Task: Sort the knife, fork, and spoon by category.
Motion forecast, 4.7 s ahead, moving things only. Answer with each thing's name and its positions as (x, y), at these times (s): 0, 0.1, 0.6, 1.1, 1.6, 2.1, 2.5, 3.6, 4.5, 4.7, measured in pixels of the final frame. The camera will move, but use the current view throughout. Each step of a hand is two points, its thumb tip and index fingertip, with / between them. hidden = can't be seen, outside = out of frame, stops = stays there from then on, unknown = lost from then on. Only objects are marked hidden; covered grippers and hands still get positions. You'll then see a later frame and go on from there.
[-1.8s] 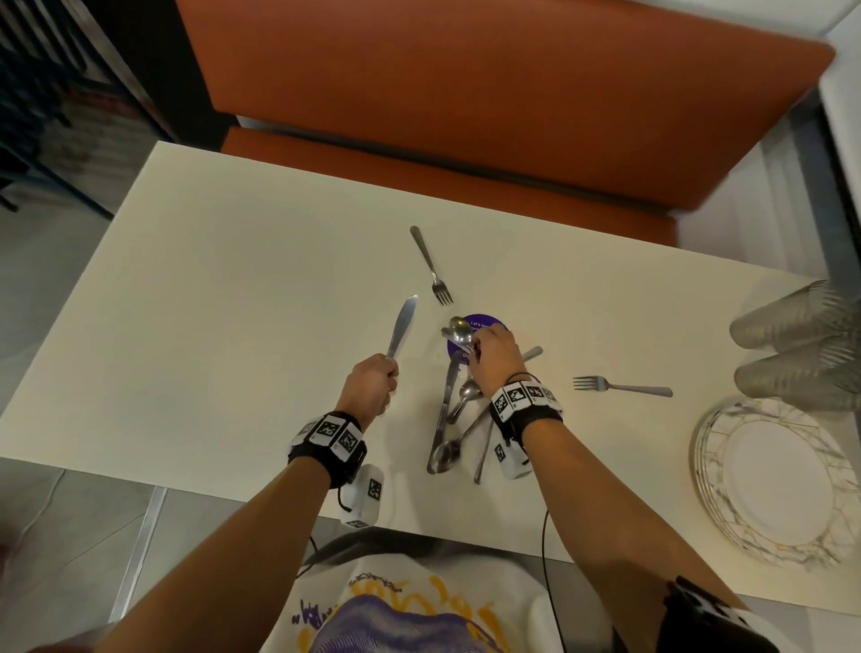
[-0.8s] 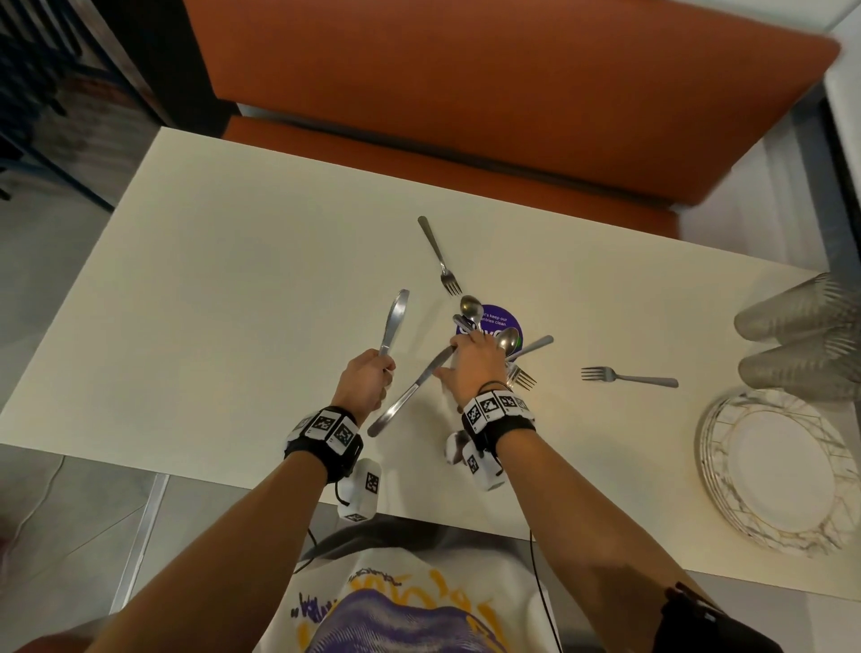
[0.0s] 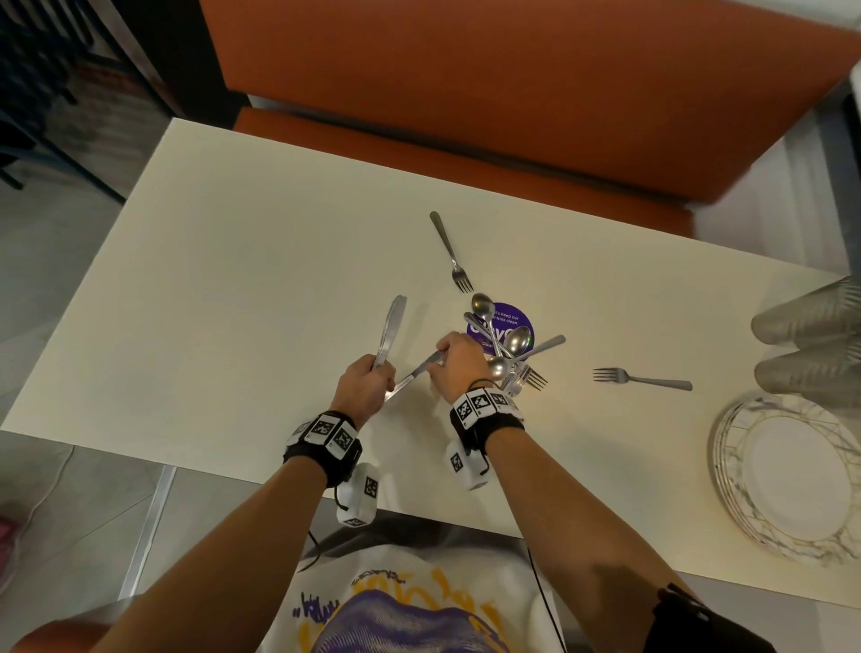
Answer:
bunch of table knives: (383, 347) (376, 346) (356, 349) (365, 363) (338, 351) (353, 340) (375, 335) (482, 320) (531, 298) (510, 295)
steel table knife: (416, 373) (411, 368) (396, 375) (387, 380) (405, 361) (408, 360) (405, 329) hidden hidden hidden
left hand: (389, 372)/(390, 380) (381, 374)/(382, 380) (366, 374)/(367, 380) (373, 395)/(375, 398) (356, 379)/(355, 381) (347, 361)/(367, 361) (374, 351)/(390, 358) (468, 333)/(483, 347) (492, 297)/(493, 291) (467, 292)/(471, 282)
right hand: (431, 365)/(438, 349) (428, 362)/(425, 347) (418, 361)/(418, 348) (401, 349)/(400, 329) (405, 367)/(409, 348) (414, 366)/(420, 363) (410, 328)/(412, 324) (514, 289)/(504, 281) (583, 304)/(581, 297) (556, 299)/(557, 296)

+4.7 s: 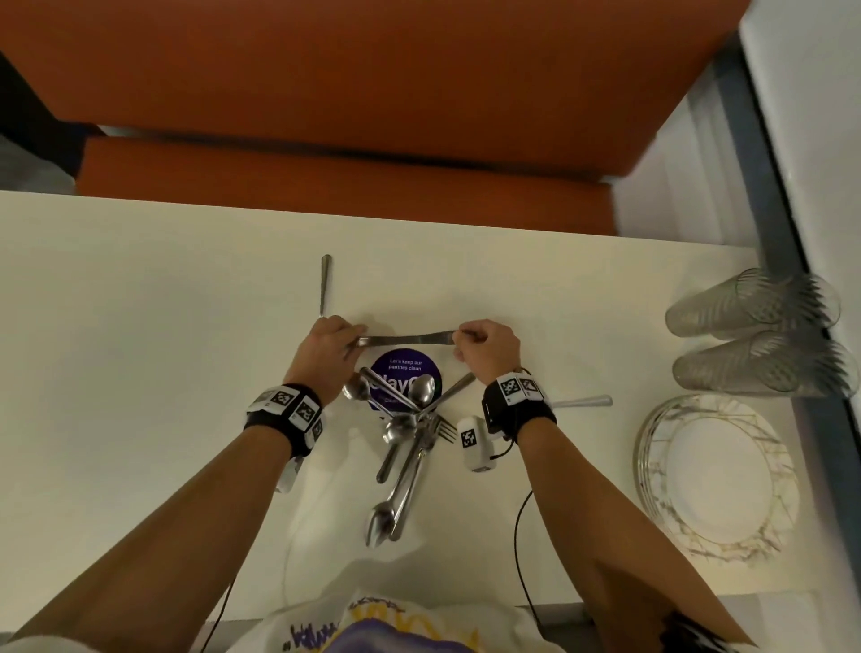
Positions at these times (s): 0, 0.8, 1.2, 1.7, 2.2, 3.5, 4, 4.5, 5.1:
steel spoon: (405, 427) (405, 427) (405, 427) (405, 427) (422, 426) (271, 429) (258, 435) (313, 425) (335, 436)
steel spoon: (394, 404) (394, 404) (394, 404) hidden hidden (362, 422) (364, 406) (329, 410) hidden
left hand: (358, 345)/(362, 331) (352, 348)/(353, 335) (352, 349)/(353, 334) (352, 370)/(360, 361) (371, 423)/(385, 401) (275, 424)/(295, 412) (267, 425)/(284, 420) (324, 410)/(337, 399) (335, 409)/(360, 414)
right hand: (457, 336)/(460, 330) (455, 352)/(456, 345) (459, 350)/(457, 340) (423, 370)/(429, 368) (461, 375)/(454, 375) (358, 416)/(365, 401) (361, 410)/(364, 396) (331, 405)/(343, 391) (366, 373)/(367, 380)

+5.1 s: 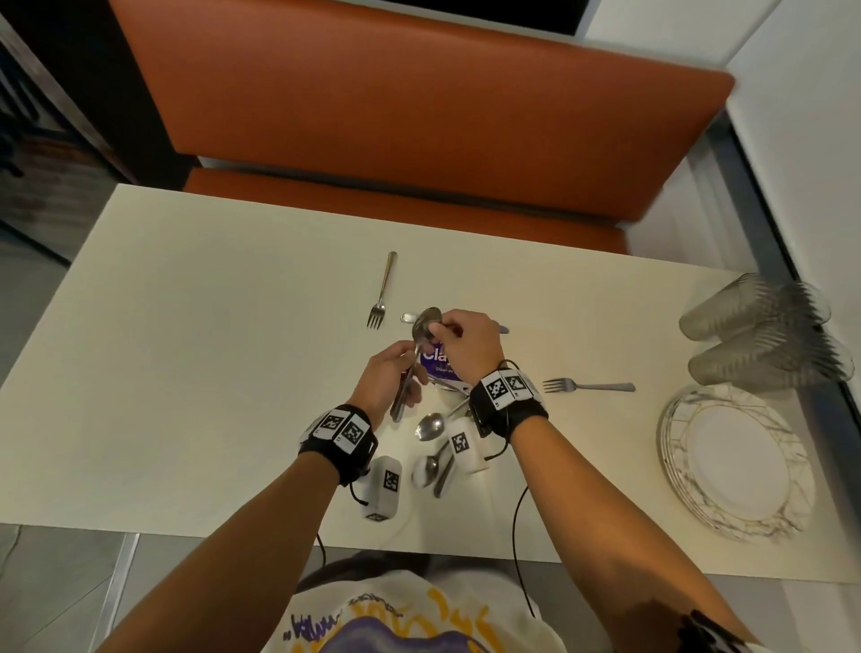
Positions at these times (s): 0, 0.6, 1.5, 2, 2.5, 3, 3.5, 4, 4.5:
steel spoon: (413, 362) (388, 374) (399, 357) (414, 362) (414, 374) (395, 385) (391, 386) (393, 353) (420, 351)
steel spoon: (451, 412) (455, 411) (417, 349) hidden hidden hidden hidden hidden hidden
steel spoon: (443, 448) (443, 448) (443, 448) (443, 448) (443, 448) (443, 447) (447, 449) (453, 347) (427, 348)
left hand: (407, 353)/(426, 359) (384, 376)/(395, 388) (398, 350)/(412, 362) (413, 357)/(427, 368) (415, 367)/(424, 380) (392, 393)/(401, 399) (388, 393)/(399, 400) (392, 350)/(409, 359) (422, 351)/(439, 357)
right hand: (435, 324)/(434, 331) (454, 428)/(438, 404) (426, 331)/(430, 326) (433, 336)/(442, 331) (433, 336)/(434, 335) (448, 442)/(430, 433) (452, 445)/(443, 453) (445, 354)/(447, 345) (456, 317)/(454, 327)

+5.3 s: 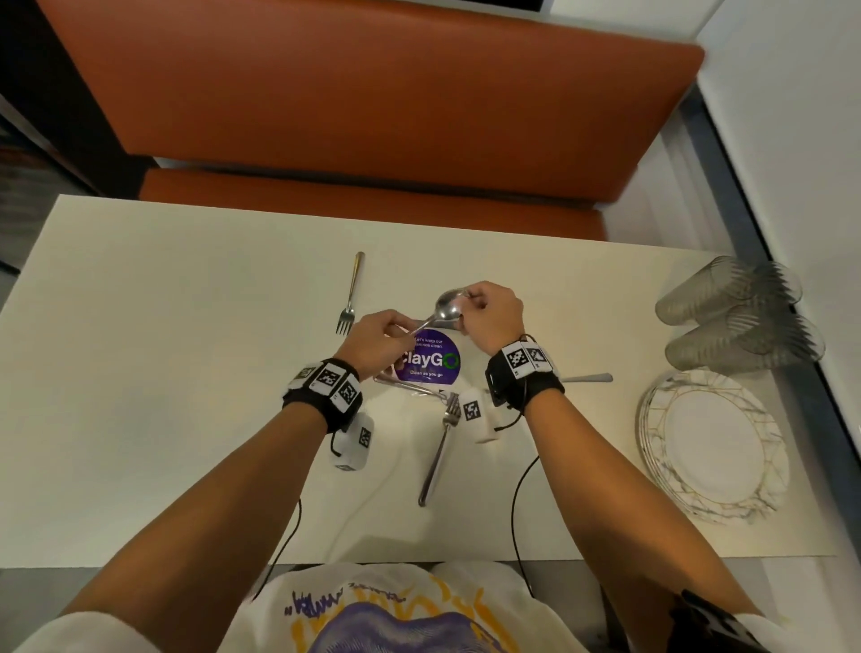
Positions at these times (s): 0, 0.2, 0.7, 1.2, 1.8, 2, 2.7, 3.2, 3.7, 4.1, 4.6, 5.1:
steel spoon: (422, 326) (433, 334) (442, 345) (440, 344) stops
steel fork: (440, 448) (440, 448) (440, 448) (440, 448) (440, 448) (433, 441) (366, 379) (363, 371) (413, 373) (428, 377) (452, 364) (475, 350)
left hand: (410, 340)/(413, 331) (407, 343)/(407, 336) (407, 348)/(409, 341) (407, 353)/(404, 336) (415, 389)/(419, 381) (413, 380)/(422, 377) (365, 374)/(379, 387) (362, 373)/(381, 379) (411, 375)/(428, 382) (429, 371)/(450, 376) (452, 365)/(457, 381) (486, 348)/(498, 364)
right hand: (463, 301)/(458, 300) (479, 331)/(476, 326) (477, 350)/(474, 357) (479, 344)/(485, 344) (453, 408)/(459, 400) (454, 396)/(457, 393) (465, 393)/(472, 385) (464, 410)/(467, 402) (458, 351)/(452, 350) (464, 332)/(463, 318) (484, 327)/(478, 327) (552, 370)/(541, 361)

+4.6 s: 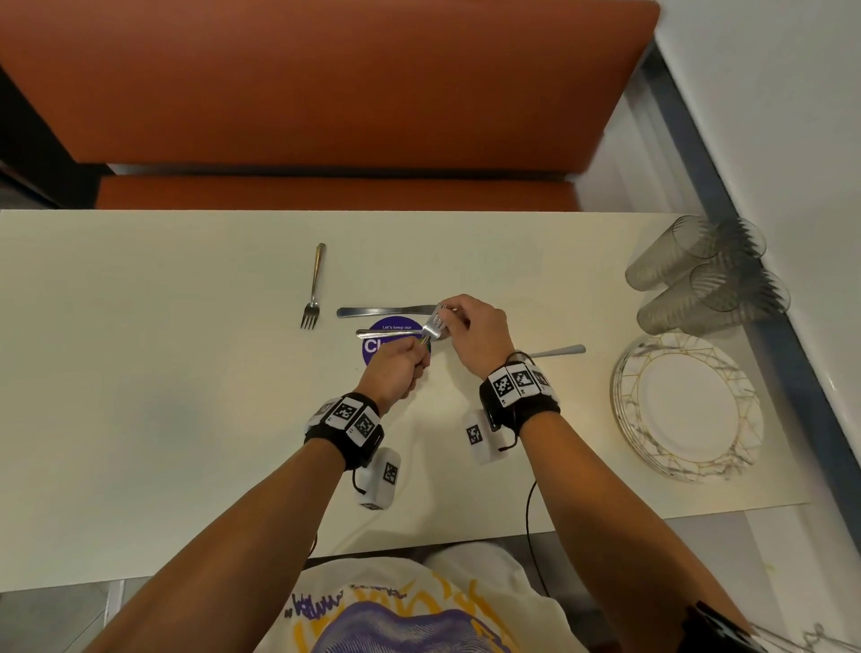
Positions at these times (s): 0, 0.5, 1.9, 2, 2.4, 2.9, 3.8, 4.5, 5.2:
steel fork: (421, 349) (446, 333) (484, 321) (484, 316) (464, 325) (311, 326) (244, 306) (348, 314) (371, 321)
steel fork: (315, 287) (315, 287) (315, 287) (315, 287) (315, 287) (315, 287) (312, 260) (351, 303) hidden
left hand: (418, 350)/(423, 365) (453, 330)/(465, 345) (489, 305)/(508, 316) (488, 306)/(505, 316) (469, 313)/(483, 323) (307, 328)/(326, 334) (230, 305)/(249, 311) (338, 305)/(361, 313) (362, 311)/(381, 324)
right hand: (447, 308)/(441, 309) (524, 346)/(512, 338) (512, 274)/(517, 266) (513, 272)/(521, 251) (486, 274)/(478, 269) (348, 268)/(336, 268) (311, 264)/(306, 262) (365, 258)/(371, 258) (380, 275)/(388, 267)

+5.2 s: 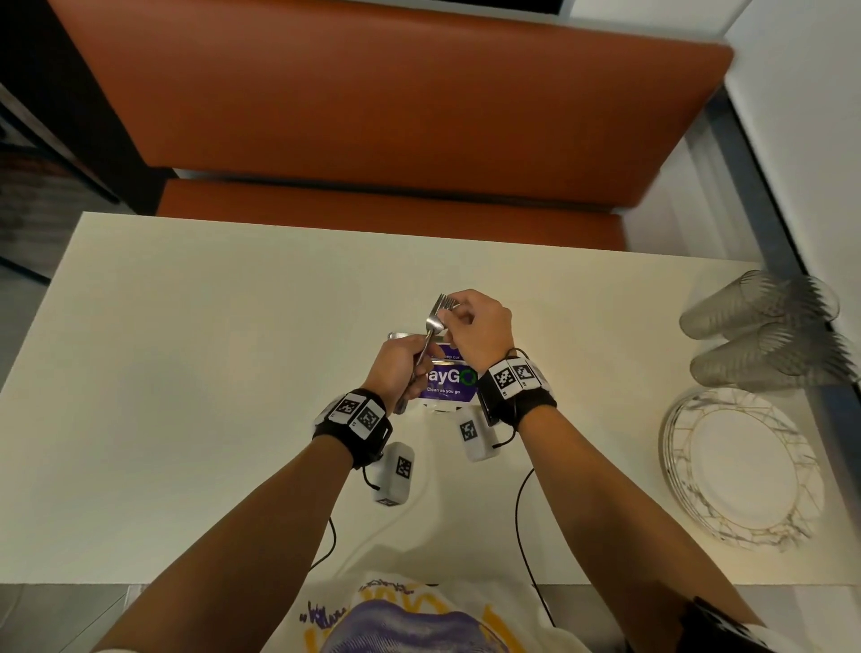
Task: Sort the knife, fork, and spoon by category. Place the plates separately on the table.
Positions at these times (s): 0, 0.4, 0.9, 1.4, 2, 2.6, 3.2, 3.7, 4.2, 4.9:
steel fork: (422, 350) (449, 356) (460, 389) (459, 390) (424, 383) (424, 383) (424, 383) (424, 383) hidden hidden
stack of marbled plates: (741, 466) (741, 466) (741, 466) (741, 466) (741, 466) (741, 466) (734, 465) (609, 420) (503, 367) (424, 327)
marbled white plate: hidden hidden hidden hidden hidden hidden hidden hidden (503, 353) (590, 290)
left hand: (419, 343)/(438, 358) (429, 374)/(426, 367) (428, 391)/(434, 386) (424, 390)/(432, 385) (500, 386)/(504, 382) (701, 434)/(671, 395) (686, 436)/(661, 409) (571, 376)/(545, 371) (426, 341)/(431, 338) (361, 327)/(341, 324)
right hand: (440, 309)/(447, 301) (485, 343)/(489, 340) (483, 393)/(487, 397) (494, 389)/(498, 386) (566, 401)/(557, 394) (792, 455)/(784, 443) (773, 457)/(793, 454) (657, 411)/(674, 396) (570, 353)/(592, 340) (633, 330)/(635, 325)

